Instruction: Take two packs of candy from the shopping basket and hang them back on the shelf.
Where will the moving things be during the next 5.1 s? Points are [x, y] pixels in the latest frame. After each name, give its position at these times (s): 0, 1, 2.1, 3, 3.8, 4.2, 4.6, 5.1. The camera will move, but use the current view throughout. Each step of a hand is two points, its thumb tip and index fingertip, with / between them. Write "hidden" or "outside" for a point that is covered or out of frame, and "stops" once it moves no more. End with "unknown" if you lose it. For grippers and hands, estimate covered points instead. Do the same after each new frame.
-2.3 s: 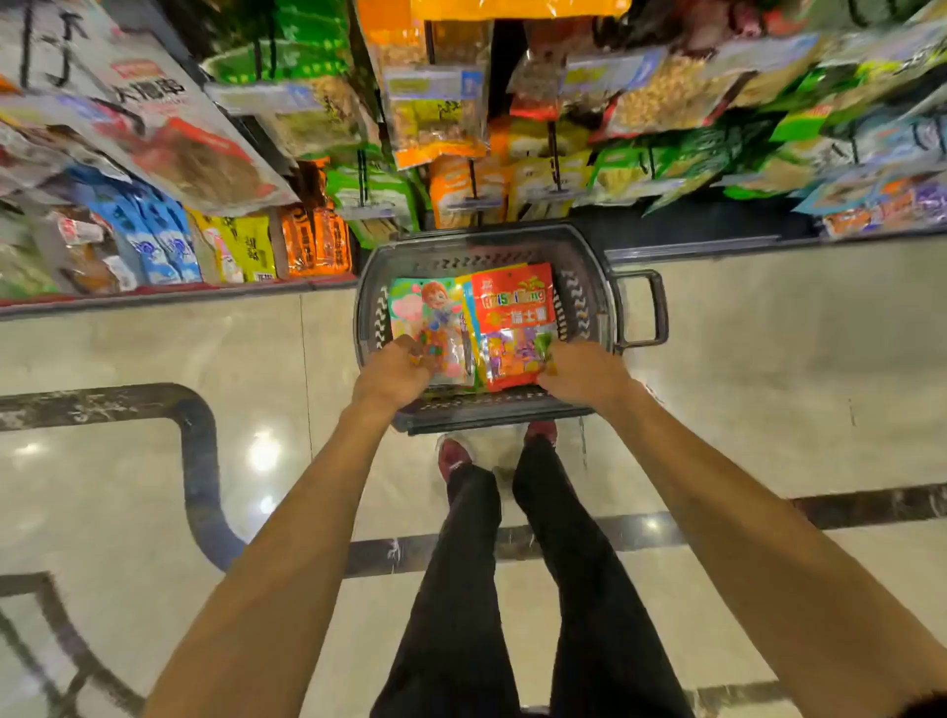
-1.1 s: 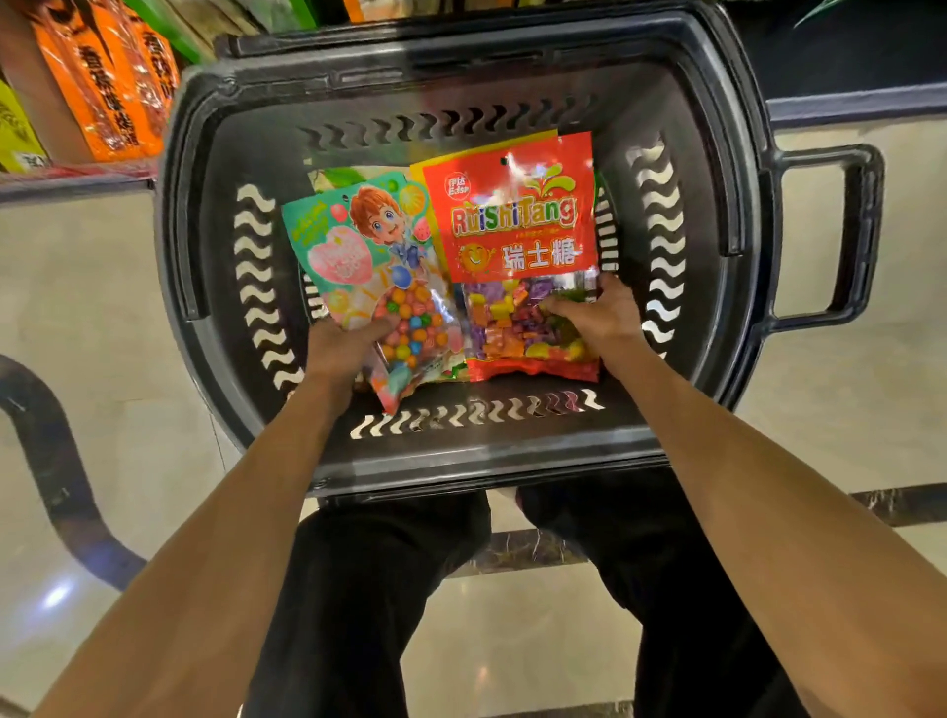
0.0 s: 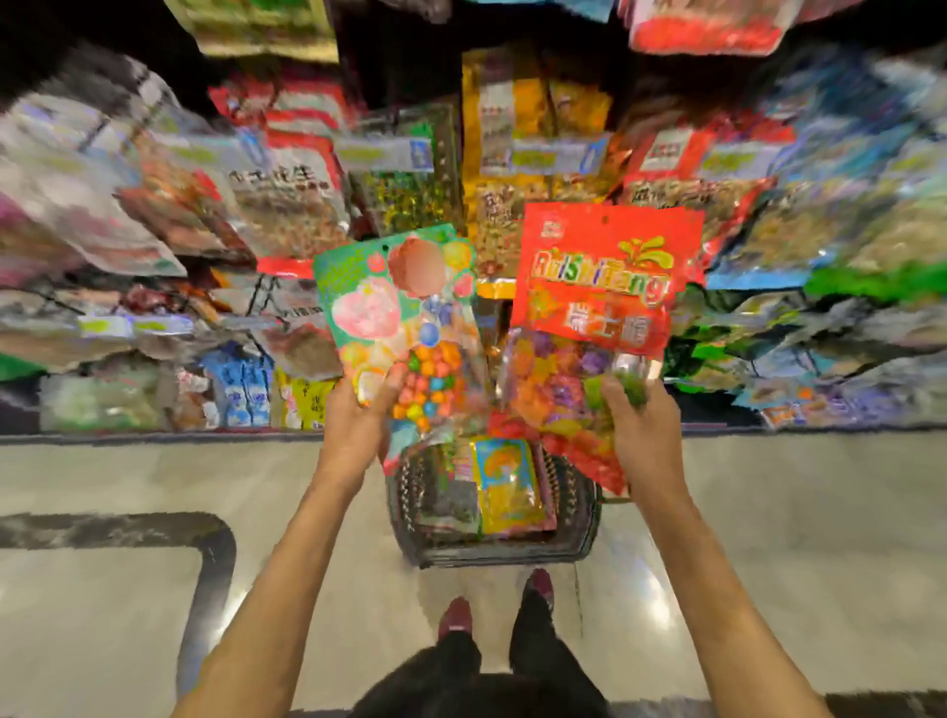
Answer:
teal bag of colorful candy balls: [404, 340] [703, 291] outside outside outside outside outside outside
red RuiShiTang candy bag: [595, 343] outside outside outside outside outside outside outside
left hand: [401, 369]/[403, 362] [713, 379]/[698, 336] outside outside outside outside outside outside
right hand: [608, 374]/[605, 368] outside outside outside outside outside outside outside

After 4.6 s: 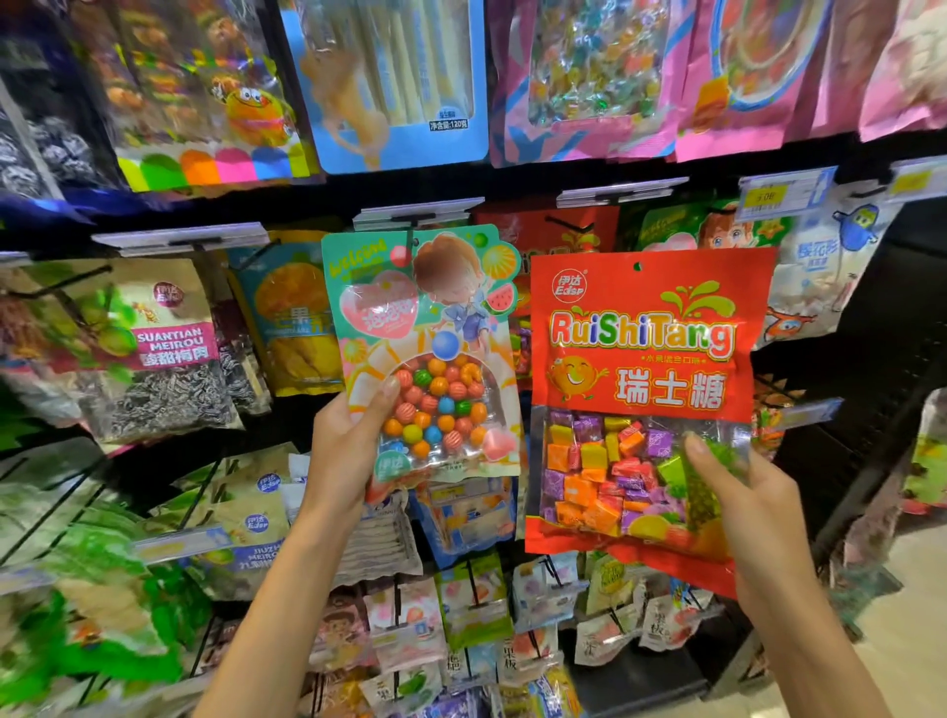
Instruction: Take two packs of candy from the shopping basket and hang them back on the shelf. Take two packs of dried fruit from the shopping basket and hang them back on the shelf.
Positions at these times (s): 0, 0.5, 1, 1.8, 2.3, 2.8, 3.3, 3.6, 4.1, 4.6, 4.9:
teal bag of colorful candy balls: [420, 355] [421, 347] [410, 323] [411, 326] [416, 319] [426, 311] [426, 311] [426, 311] hidden hidden hidden
red RuiShiTang candy bag: [647, 412] [634, 375] [616, 344] [576, 317] [572, 312] [585, 306] [585, 306] [585, 306] hidden hidden hidden
left hand: [396, 378]/[402, 372] [402, 362]/[408, 364] [398, 349]/[395, 349] [388, 360]/[391, 353] [377, 369]/[381, 371] [396, 415]/[369, 382] [246, 576]/[192, 532] outside unknown
right hand: [689, 437]/[680, 428] [678, 395]/[664, 388] [655, 354]/[654, 356] [614, 314]/[616, 322] [611, 346]/[628, 334] [603, 396]/[612, 365] [438, 485]/[431, 432] [139, 672]/[153, 584] unknown

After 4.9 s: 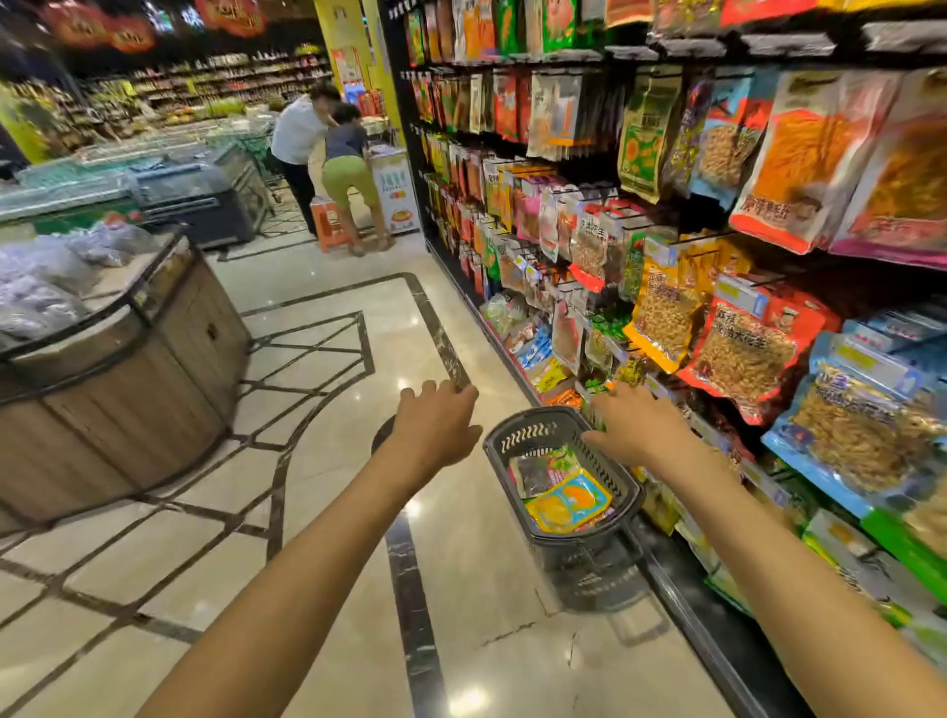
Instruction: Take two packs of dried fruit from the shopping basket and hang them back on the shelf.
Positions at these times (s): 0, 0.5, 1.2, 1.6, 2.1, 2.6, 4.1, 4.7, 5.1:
beige and pink dried plum bag: [542, 471] [542, 471] [542, 471] [542, 471] [542, 471] [547, 470] [549, 294] [566, 250] [607, 255]
yellow and blue dried mango bag: [570, 502] [570, 502] [570, 502] [570, 502] [570, 502] [568, 496] [594, 307] [620, 284] [680, 314]
left hand: [479, 426]/[467, 399] [511, 370]/[504, 356] [519, 362]/[520, 359] [520, 413]/[521, 411] [529, 458]/[531, 450] [542, 470]/[531, 451] [531, 298]/[536, 295] [547, 260]/[546, 239] [580, 265]/[579, 239]
right hand: [581, 434]/[597, 403] [571, 386]/[588, 372] [551, 404]/[564, 410] [540, 435]/[556, 461] [552, 500]/[569, 512] [563, 505]/[577, 523] [598, 330]/[603, 320] [635, 313]/[630, 302] [697, 355]/[702, 343]

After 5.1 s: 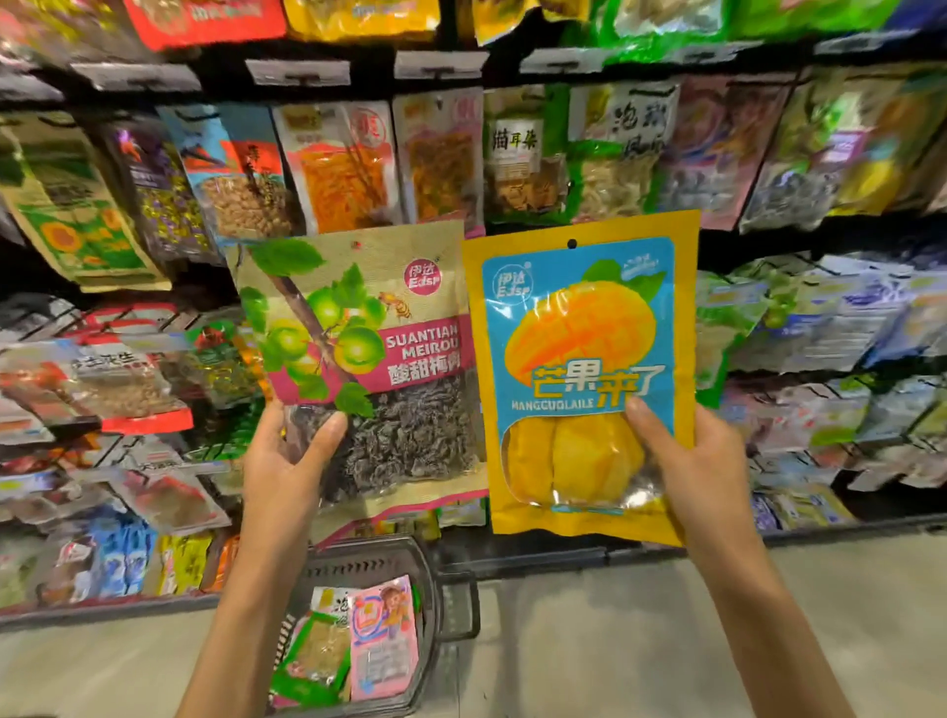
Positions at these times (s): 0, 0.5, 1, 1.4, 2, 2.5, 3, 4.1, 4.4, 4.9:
beige and pink dried plum bag: [370, 378] [526, 299] [670, 239] [778, 215] [905, 176] [932, 163] [885, 173] [850, 162] [851, 160] [857, 155]
yellow and blue dried mango bag: [584, 378] [746, 328] [850, 255] [943, 248] outside outside outside outside outside outside
left hand: [343, 416]/[316, 387] [496, 323]/[454, 281] [653, 252]/[627, 231] [761, 224]/[735, 207] [887, 195]/[860, 172] [935, 162]/[874, 160] [878, 174]/[833, 163] [835, 173]/[807, 174] [836, 173]/[807, 173] [831, 201]/[812, 199]
right hand: [631, 400]/[628, 387] [793, 354]/[790, 343] [884, 278]/[880, 269] outside outside outside outside outside outside outside

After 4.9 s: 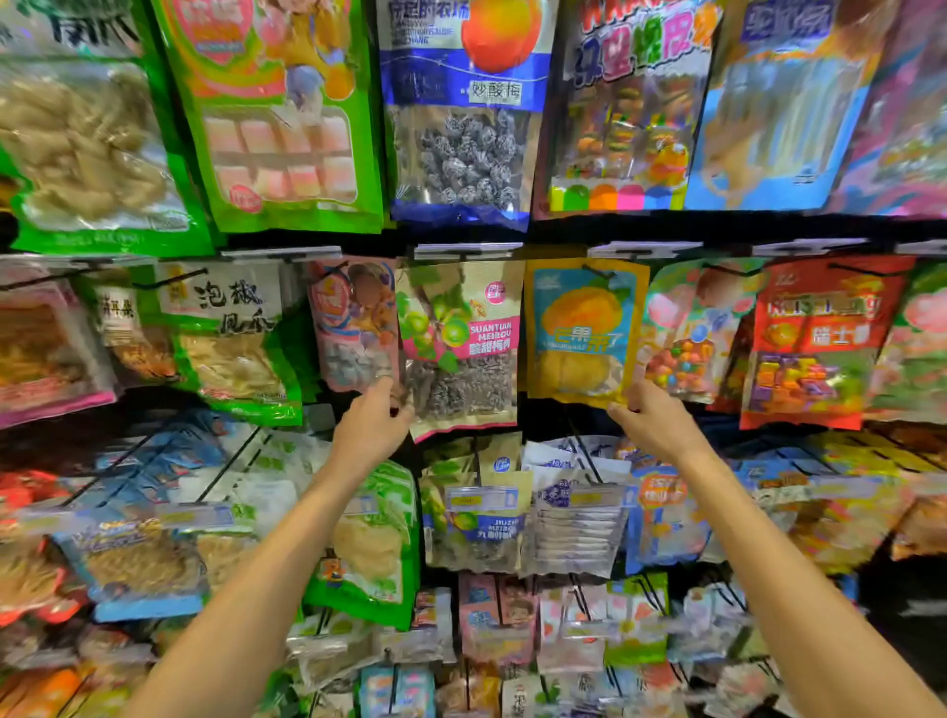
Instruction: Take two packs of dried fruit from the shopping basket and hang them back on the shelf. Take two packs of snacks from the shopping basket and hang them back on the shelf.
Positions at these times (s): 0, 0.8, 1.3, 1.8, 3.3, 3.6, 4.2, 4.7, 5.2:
left hand: [413, 403]/[403, 396] outside outside outside outside outside outside outside outside
right hand: [606, 406]/[626, 393] [256, 589]/[296, 527] outside outside outside outside outside outside outside

